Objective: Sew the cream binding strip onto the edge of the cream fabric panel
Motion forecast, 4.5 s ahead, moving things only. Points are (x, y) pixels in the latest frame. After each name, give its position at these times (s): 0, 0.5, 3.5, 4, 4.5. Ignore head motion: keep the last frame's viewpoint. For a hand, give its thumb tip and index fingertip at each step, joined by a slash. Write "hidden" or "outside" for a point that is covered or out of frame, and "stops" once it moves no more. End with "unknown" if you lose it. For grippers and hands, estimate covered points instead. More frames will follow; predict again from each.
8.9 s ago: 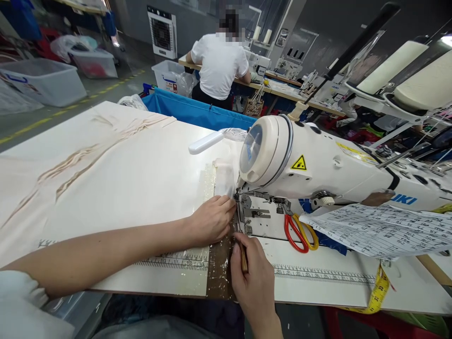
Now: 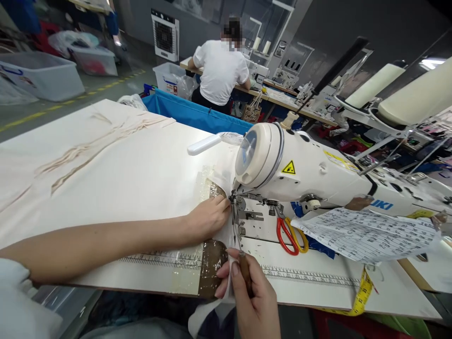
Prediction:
cream fabric panel: (226, 237) (225, 230) (227, 255) (224, 277) (223, 264)
left hand: (227, 216)/(229, 210) (223, 203)/(227, 206) (211, 214)/(231, 212) (221, 210)/(233, 212) (222, 209)/(232, 211)

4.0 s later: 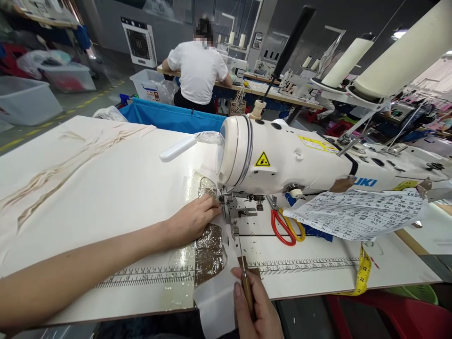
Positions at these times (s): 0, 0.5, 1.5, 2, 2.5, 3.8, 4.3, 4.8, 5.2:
wooden-handled awl: hidden (240, 263) (236, 245) (230, 245) (231, 252) (228, 227) stops
cream fabric panel: (220, 282) (217, 270) (216, 259) (214, 251) (211, 236) (212, 234) stops
cream binding strip: hidden (230, 237) (227, 227) (222, 223) (218, 235) (225, 216) stops
left hand: (210, 213)/(223, 213) (210, 212)/(222, 212) (213, 222)/(220, 212) (219, 218)/(217, 213) (216, 204)/(218, 206) (216, 202)/(217, 204) stops

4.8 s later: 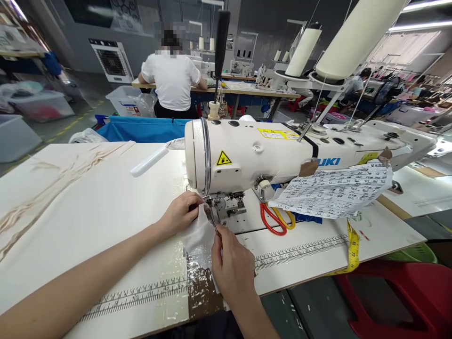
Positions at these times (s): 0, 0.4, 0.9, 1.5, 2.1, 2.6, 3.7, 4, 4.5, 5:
wooden-handled awl: (216, 229) (215, 227) (224, 256) (234, 287) (227, 270) (223, 265) (223, 260) (245, 265) (248, 265) (249, 267)
cream fabric panel: (201, 236) (200, 237) (202, 254) (210, 269) (211, 267) (210, 257) (207, 246) (196, 211) (194, 202) (194, 199)
cream binding strip: (212, 219) (212, 220) (218, 236) (224, 252) (221, 246) (217, 242) (218, 238) (226, 270) stops
left hand: (204, 204)/(203, 209) (201, 204)/(204, 208) (199, 217)/(210, 217) (202, 233)/(213, 217) (206, 236)/(213, 216) (209, 245)/(214, 225) (209, 240)/(211, 223) (210, 242)/(212, 223) stops
right hand: (221, 235)/(215, 226) (221, 234)/(215, 225) (225, 258)/(220, 246) (234, 294)/(227, 273) (230, 281)/(224, 263) (224, 273)/(218, 257) (220, 262)/(217, 250) (238, 267)/(236, 254) (240, 267)/(238, 254) (241, 267)/(239, 253)

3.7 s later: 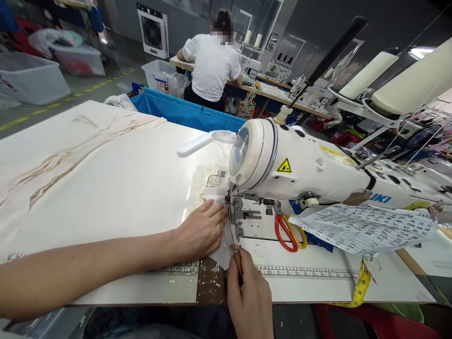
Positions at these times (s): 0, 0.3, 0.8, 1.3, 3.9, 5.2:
wooden-handled awl: (237, 258) (255, 269) (258, 270) (259, 272) hidden (209, 183)
cream fabric panel: (221, 240) (216, 203) (216, 194) (216, 191) (190, 192) (170, 180)
cream binding strip: (234, 235) (235, 268) (235, 268) (235, 268) (198, 206) (171, 187)
left hand: (224, 235)/(227, 219) (225, 237)/(229, 220) (223, 241)/(229, 220) (223, 240)/(229, 220) (189, 186)/(192, 184) (163, 192)/(165, 198)
right hand: (236, 260)/(231, 246) (249, 269)/(246, 255) (252, 270)/(247, 256) (253, 270)/(249, 256) unknown

